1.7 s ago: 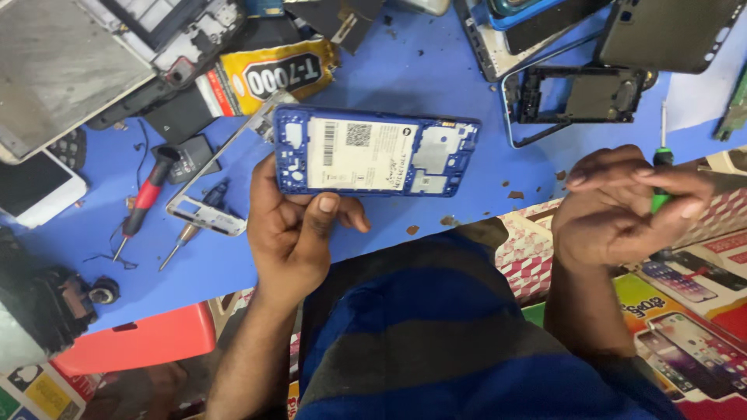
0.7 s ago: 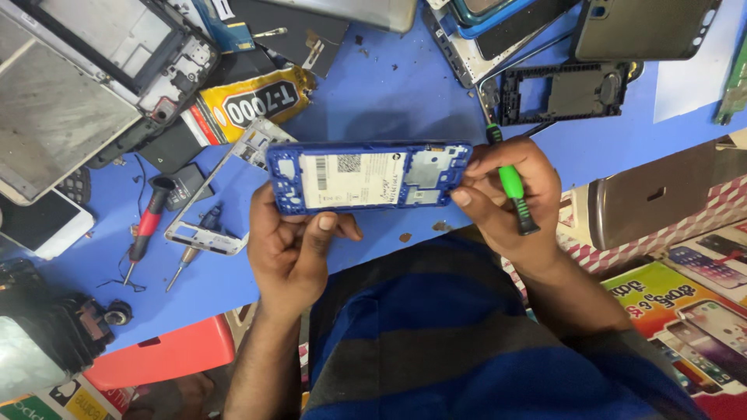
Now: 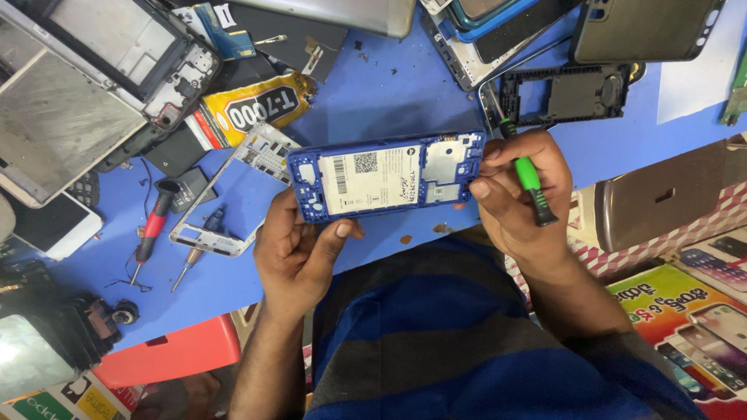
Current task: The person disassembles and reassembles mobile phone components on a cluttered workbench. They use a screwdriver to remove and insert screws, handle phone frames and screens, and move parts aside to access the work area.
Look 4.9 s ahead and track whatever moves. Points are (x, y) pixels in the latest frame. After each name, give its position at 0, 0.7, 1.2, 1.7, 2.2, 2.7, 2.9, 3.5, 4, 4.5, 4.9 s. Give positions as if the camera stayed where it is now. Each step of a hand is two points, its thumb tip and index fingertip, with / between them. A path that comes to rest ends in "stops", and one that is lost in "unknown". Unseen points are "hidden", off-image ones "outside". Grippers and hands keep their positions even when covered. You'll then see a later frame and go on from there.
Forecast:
blue phone body with white barcode label: (386, 176) (403, 195) (417, 202) (399, 201) (379, 214) (373, 210) (370, 207) (377, 210) (381, 210) (383, 217) (379, 219)
green and black screwdriver: (521, 159) (534, 174) (535, 177) (531, 192) (532, 186) (510, 179) (522, 186) (527, 201) (534, 197) (529, 211) (529, 208)
left hand: (344, 223)/(325, 184) (349, 223)/(340, 203) (355, 224)/(354, 209) (347, 219)/(336, 194) (317, 219)/(319, 214) (322, 212)/(315, 215) (325, 213)/(320, 207) (339, 213)/(329, 211) (340, 217)/(331, 212) (329, 215)/(332, 214) (329, 219)/(332, 218)
right hand: (474, 187)/(499, 163) (475, 183)/(500, 174) (479, 184)/(505, 176) (472, 201)/(494, 196) (475, 214)/(488, 188) (440, 211)/(462, 187) (440, 205)/(468, 200) (451, 227)/(465, 216) (463, 232)/(474, 218) (451, 232)/(470, 225) (452, 233)/(470, 224)

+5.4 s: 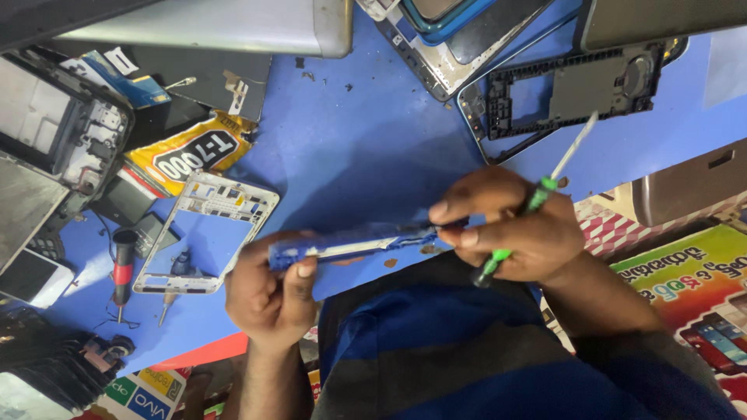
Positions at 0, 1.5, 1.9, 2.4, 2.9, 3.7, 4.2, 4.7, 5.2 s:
blue phone body with white barcode label: (362, 244) (377, 217) (387, 212) (394, 210) (413, 235) (347, 203) stops
green and black screwdriver: (531, 204) (513, 195) (522, 184) (520, 182) (537, 208) (541, 200) (540, 194) (457, 256) (467, 196)
white hollow phone mid-frame: (207, 234) (207, 234) (207, 234) (207, 234) (207, 234) (207, 234) (205, 237) (269, 213) (362, 188)
left hand: (304, 254)/(292, 234) (345, 271)/(263, 200) (362, 259)/(273, 195) (369, 260)/(286, 191) (387, 270)/(312, 234) (335, 294)/(256, 269) (175, 287)/(105, 281) (207, 295)/(197, 284) (367, 271)/(349, 200)
right hand: (441, 244)/(457, 231) (437, 251)/(457, 202) (445, 230)/(469, 190) (449, 224)/(476, 186) (483, 219)/(508, 185) (516, 208)/(517, 176) (501, 197)/(509, 174) (413, 259)/(412, 242) (388, 223)/(402, 203)

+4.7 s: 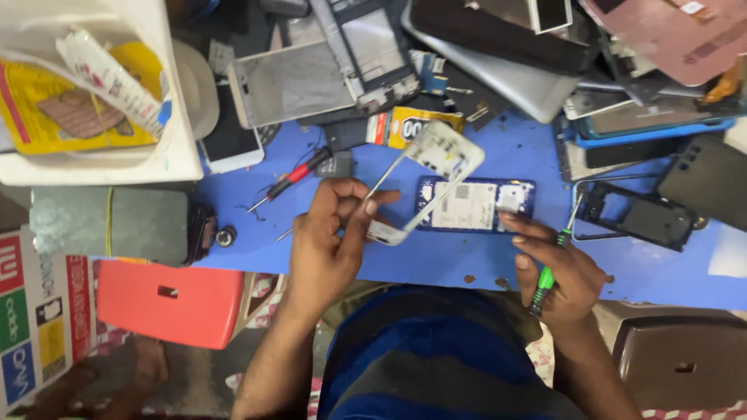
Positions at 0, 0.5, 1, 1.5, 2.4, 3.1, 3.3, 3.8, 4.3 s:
green and black screwdriver: (554, 254) (588, 209) (591, 212) (585, 208) (576, 202) (559, 212) (556, 214) (547, 219) (544, 220)
white hollow phone mid-frame: (420, 183) (483, 200) (477, 193) (474, 191) (472, 187) (467, 187) (464, 188) stops
left hand: (369, 205)/(364, 195) (474, 249)/(492, 193) (468, 243)/(495, 199) (471, 230)/(491, 197) (472, 234)/(488, 190) (470, 231)/(479, 207) (468, 229)/(476, 207) (464, 230)/(470, 209) (473, 238)/(478, 201)
right hand: (520, 248)/(521, 238) (522, 212)/(546, 198) (519, 205)/(550, 193) (536, 214)/(547, 197) (525, 210)/(533, 194) (512, 216)/(516, 202) (507, 216)/(513, 205) (491, 222)/(504, 208) (495, 217)/(503, 205)

